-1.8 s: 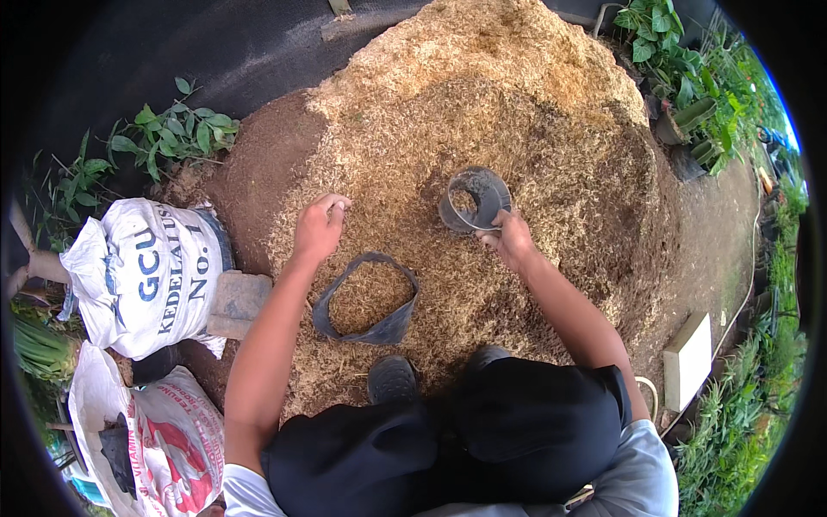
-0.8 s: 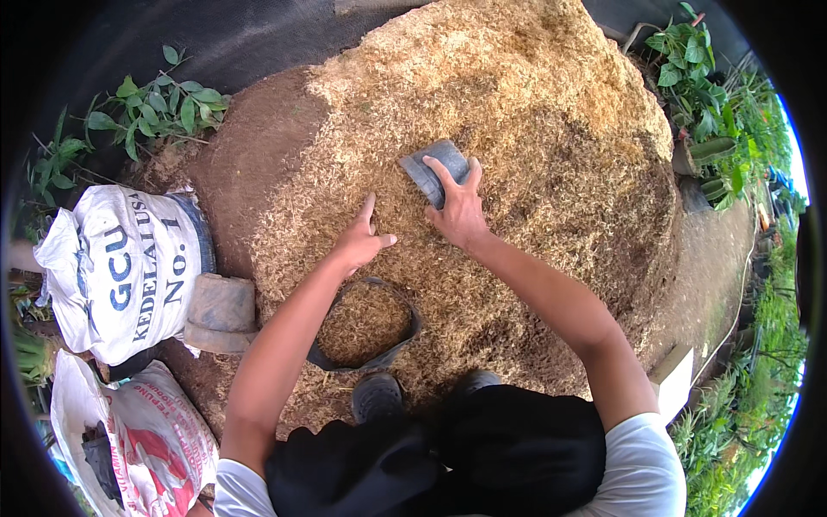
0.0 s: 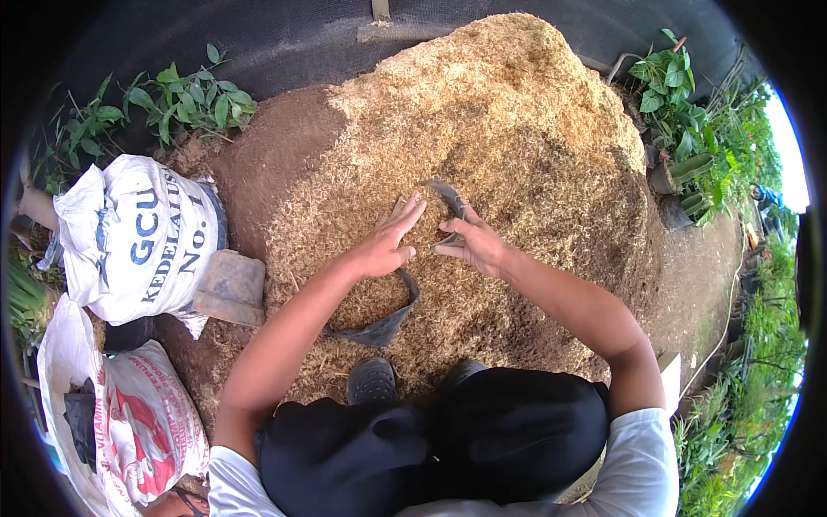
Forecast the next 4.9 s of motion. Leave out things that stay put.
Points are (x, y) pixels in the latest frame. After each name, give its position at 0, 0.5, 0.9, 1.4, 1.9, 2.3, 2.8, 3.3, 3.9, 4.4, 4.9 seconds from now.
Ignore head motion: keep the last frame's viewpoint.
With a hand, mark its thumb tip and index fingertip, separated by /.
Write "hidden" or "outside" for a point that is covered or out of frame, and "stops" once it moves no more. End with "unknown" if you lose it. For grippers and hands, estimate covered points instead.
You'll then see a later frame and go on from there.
small gray plastic pot: (439, 215) (490, 199) (421, 244) (381, 257) (379, 267) (387, 265) (433, 220) (447, 230) (502, 218) (535, 147) (428, 197)
left hand: (412, 250)/(427, 203) (368, 257)/(368, 248) (345, 306)/(327, 258) (330, 275)/(323, 283) (334, 287)/(309, 287) (346, 310)/(330, 336) (396, 336)/(378, 277) (368, 349)/(381, 289) (375, 328)/(372, 296) (393, 208)/(385, 184) (379, 254)/(368, 209)
right hand: (442, 227)/(457, 201) (498, 214)/(518, 196) (442, 259)/(440, 201) (405, 304)/(378, 255) (415, 309)/(375, 277) (421, 307)/(386, 276) (436, 262)/(455, 201) (452, 252)/(475, 202) (512, 223)/(530, 203) (516, 172)/(544, 135) (422, 227)/(436, 181)

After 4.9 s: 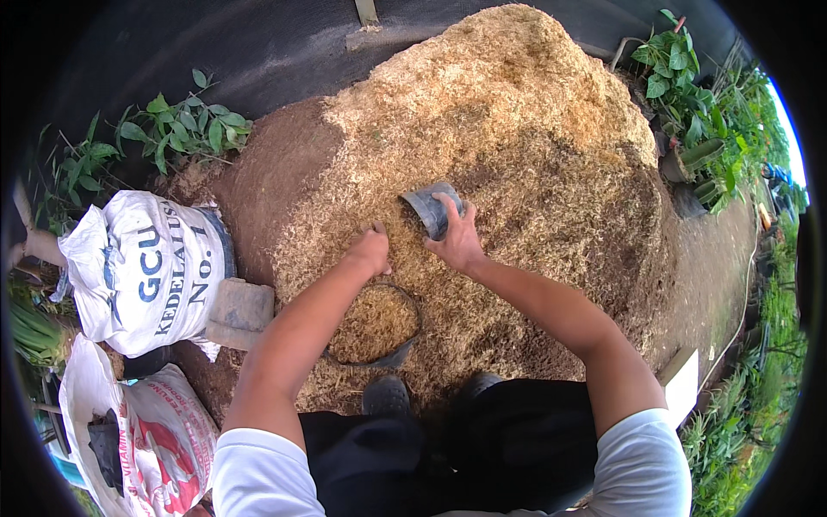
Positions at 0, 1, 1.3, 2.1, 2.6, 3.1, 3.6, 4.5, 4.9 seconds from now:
small gray plastic pot: (433, 209) (435, 220) (418, 259) (380, 285) (374, 292) (385, 302) (402, 254) (435, 226) (450, 235)
left hand: (388, 269)/(374, 224) (365, 248)/(365, 238) (352, 335)/(354, 293) (346, 335)/(345, 276) (337, 303)/(344, 282) (361, 330)/(355, 271) (386, 343)/(379, 292) (369, 358)/(394, 339) (382, 328)/(392, 299)
right hand: (429, 241)/(440, 192) (445, 233)/(464, 198) (436, 283)/(432, 219) (410, 327)/(381, 270) (420, 330)/(377, 298) (439, 333)/(387, 311) (436, 298)/(417, 240) (451, 259)/(460, 198) (451, 260)/(473, 203)

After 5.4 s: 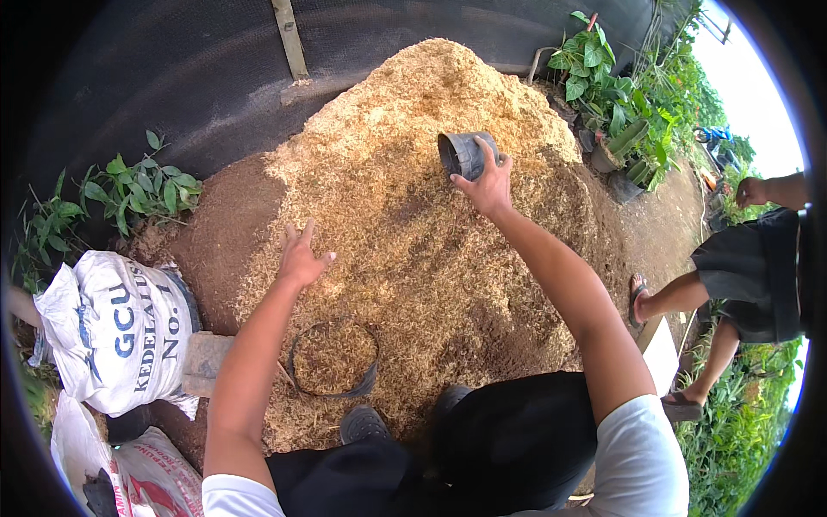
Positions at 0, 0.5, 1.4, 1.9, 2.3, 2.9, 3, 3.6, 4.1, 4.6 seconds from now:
small gray plastic pot: (467, 155) (424, 159) (366, 250) (386, 236) (371, 260) (338, 316) (337, 316) (336, 313) (338, 314) (395, 257)
left hand: (330, 255)/(309, 217) (360, 269)/(337, 226) (333, 274)/(323, 242) (310, 300)/(308, 272) (311, 340)/(292, 327) (306, 355)/(297, 362) (304, 355)/(298, 359) (303, 339)/(292, 330) (319, 352)/(297, 309) (360, 376)/(348, 326)
right hand: (454, 179)/(480, 137) (411, 189)/(430, 147) (358, 263)/(376, 234) (388, 243)/(401, 220) (369, 274)/(382, 231) (369, 348)/(336, 288) (371, 347)/(336, 291) (372, 348)/(337, 300) (377, 347)/(346, 302) (403, 261)/(421, 232)

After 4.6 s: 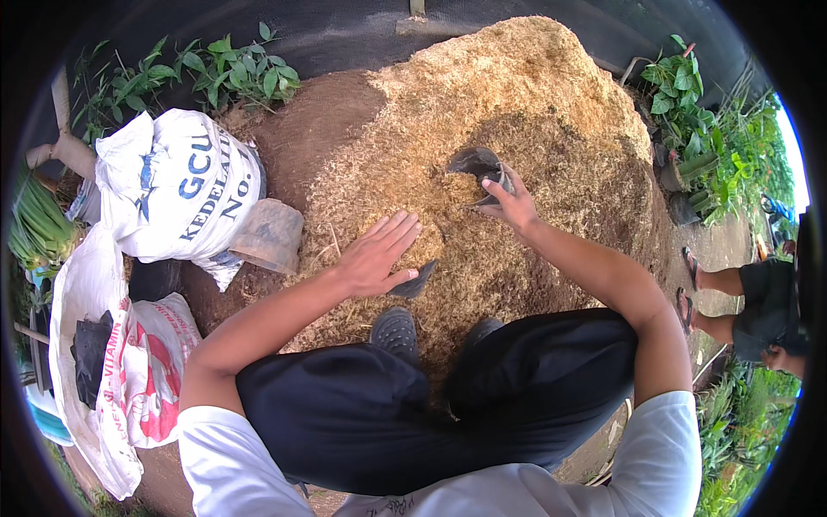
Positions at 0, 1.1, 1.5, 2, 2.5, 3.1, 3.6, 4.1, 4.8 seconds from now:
small gray plastic pot: (477, 178) (490, 192) stops
left hand: (417, 271)/(420, 222) (442, 252)/(446, 212) (443, 239)/(446, 197) (364, 258)/(351, 282) (352, 256)/(343, 273) (360, 270)/(346, 284) (360, 249)/(348, 268) (366, 260)/(351, 278) (365, 269)/(349, 284)
right hand: (483, 183)/(502, 168) (526, 222)/(535, 206) (469, 213)/(475, 189) (438, 227)/(444, 239) (437, 230)/(455, 238) (444, 231)/(460, 243) (441, 237)/(459, 253) stops

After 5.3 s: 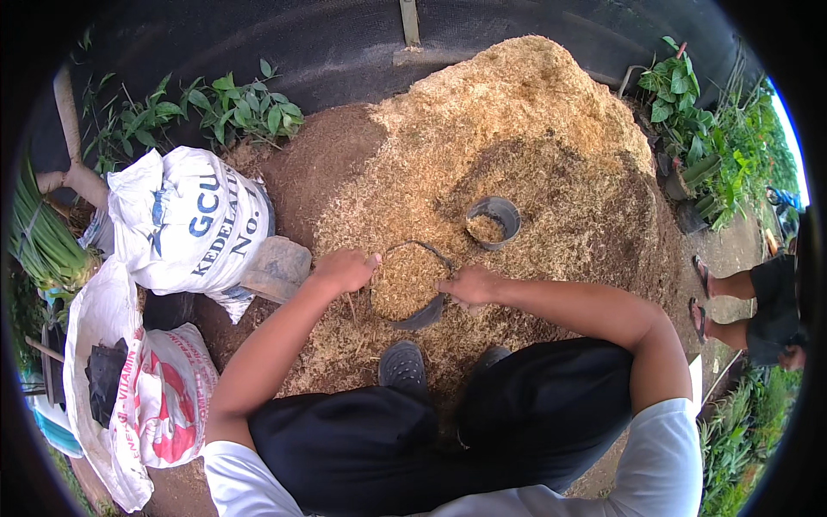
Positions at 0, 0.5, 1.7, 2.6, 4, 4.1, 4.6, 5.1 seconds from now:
left hand: (378, 254)/(359, 260) (364, 292)/(354, 301) (366, 303)/(349, 312) (365, 294)/(340, 305) (365, 282)/(340, 297) (366, 279)/(341, 291) (369, 292)/(345, 293) (424, 322)/(414, 270)
right hand: (436, 282)/(461, 304) (454, 263)/(464, 279) (441, 272)/(465, 285) (439, 293)/(456, 305) (438, 281)/(455, 296) (437, 281)/(451, 297) (436, 276)/(454, 287) (438, 278)/(456, 282)

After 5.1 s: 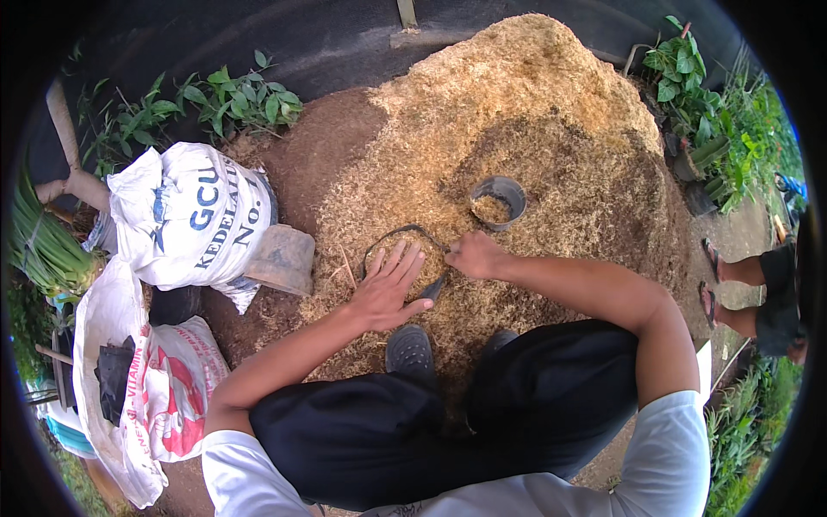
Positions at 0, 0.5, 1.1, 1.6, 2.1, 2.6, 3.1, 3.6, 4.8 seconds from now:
small gray plastic pot: (498, 203) (498, 203) (497, 202) (484, 183) (447, 199) (473, 188) (474, 178) (430, 217) (412, 214)
left hand: (429, 306)/(418, 253) (434, 311)/(421, 252) (413, 211)/(418, 203) (414, 241)/(422, 190) (428, 221)/(418, 181) (426, 199)/(430, 177) (401, 227)/(400, 212) (375, 271)/(361, 262) (382, 261)/(374, 259)
right hand: (443, 261)/(461, 264) (447, 256)/(459, 265) (519, 188)/(527, 182) (501, 198)/(510, 165) (453, 213)/(474, 182) (479, 195)/(488, 180) (489, 181)/(494, 164) (437, 227)/(445, 175) (423, 248)/(411, 185)

